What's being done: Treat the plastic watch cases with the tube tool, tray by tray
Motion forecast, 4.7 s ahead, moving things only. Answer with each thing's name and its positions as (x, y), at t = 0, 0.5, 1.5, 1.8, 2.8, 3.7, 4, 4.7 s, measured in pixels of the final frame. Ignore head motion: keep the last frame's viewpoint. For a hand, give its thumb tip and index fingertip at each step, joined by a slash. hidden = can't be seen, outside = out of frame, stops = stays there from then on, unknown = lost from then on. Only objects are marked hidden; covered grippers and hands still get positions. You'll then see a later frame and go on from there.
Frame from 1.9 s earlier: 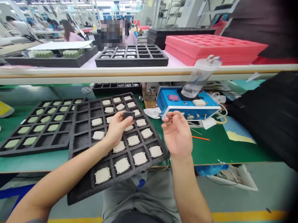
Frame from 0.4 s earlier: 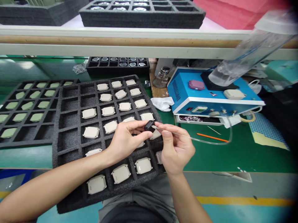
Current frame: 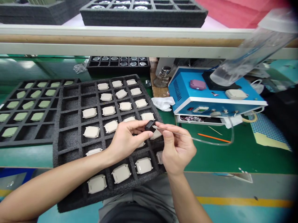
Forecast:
clear tube tool: (202, 141) (202, 141) (209, 138) (207, 139) (209, 138) stops

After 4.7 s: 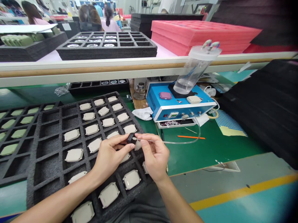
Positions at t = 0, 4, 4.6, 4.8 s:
black watch case: (131, 138) hidden outside outside

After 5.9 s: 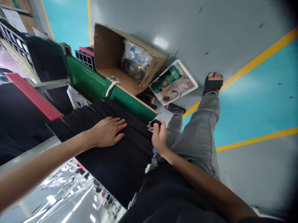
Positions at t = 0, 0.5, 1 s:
black watch case: (156, 123) (135, 102) (117, 106)
left hand: (124, 134)/(127, 125) (123, 136)/(120, 130) (117, 139)/(116, 136)
right hand: (156, 123)/(154, 121) (132, 105)/(133, 99) (118, 107)/(115, 101)

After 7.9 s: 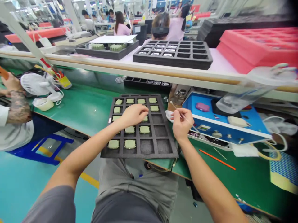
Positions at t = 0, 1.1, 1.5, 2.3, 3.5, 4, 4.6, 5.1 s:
clear tube tool: (196, 130) (202, 136) (200, 130) (195, 126) (201, 127) stops
green watch case: (154, 108) (159, 114) (161, 116) (163, 115) stops
left hand: (148, 115)/(148, 115) (161, 118)/(160, 111) (161, 118)/(163, 111) (164, 119)/(166, 113) (164, 116)/(163, 111) stops
right hand: (176, 111)/(176, 110) (181, 115)/(178, 112) (172, 117)/(171, 113) (171, 115)/(169, 113) (171, 113)/(169, 112) stops

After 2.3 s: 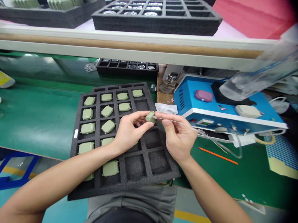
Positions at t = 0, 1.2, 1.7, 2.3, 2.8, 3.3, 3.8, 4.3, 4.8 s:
clear tube tool: (205, 138) (212, 136) (213, 137) stops
left hand: (153, 124)/(154, 114) (153, 120)/(151, 110) stops

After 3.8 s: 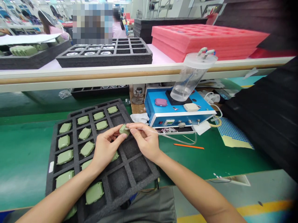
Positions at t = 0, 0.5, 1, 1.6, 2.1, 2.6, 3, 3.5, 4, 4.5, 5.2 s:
clear tube tool: (170, 137) (169, 138) (169, 138) (170, 138) (166, 151) (170, 149) (170, 150) (156, 127) (178, 178) (183, 178) (201, 221)
green watch case: (124, 130) (124, 131) (124, 131) (124, 130) (122, 132) (122, 135) (108, 141) (94, 131) (108, 138) (114, 137) (113, 137)
left hand: (128, 134)/(125, 126) (127, 136)/(126, 126) (127, 135)/(125, 126) (128, 135)/(126, 126) (123, 133)/(125, 126) (121, 135)/(126, 125) (111, 141)/(114, 134) (97, 124)/(96, 126) (112, 139)/(115, 131) (113, 126)/(115, 121) (114, 116)/(112, 113)
right hand: (132, 129)/(128, 129) (131, 130)/(128, 130) (131, 130)/(128, 130) (131, 130)/(127, 130) (133, 130)/(131, 122) (130, 135)/(127, 137) (130, 139)/(129, 142) (113, 113)/(108, 111) outside (181, 171)/(180, 172) (199, 195)/(198, 203)

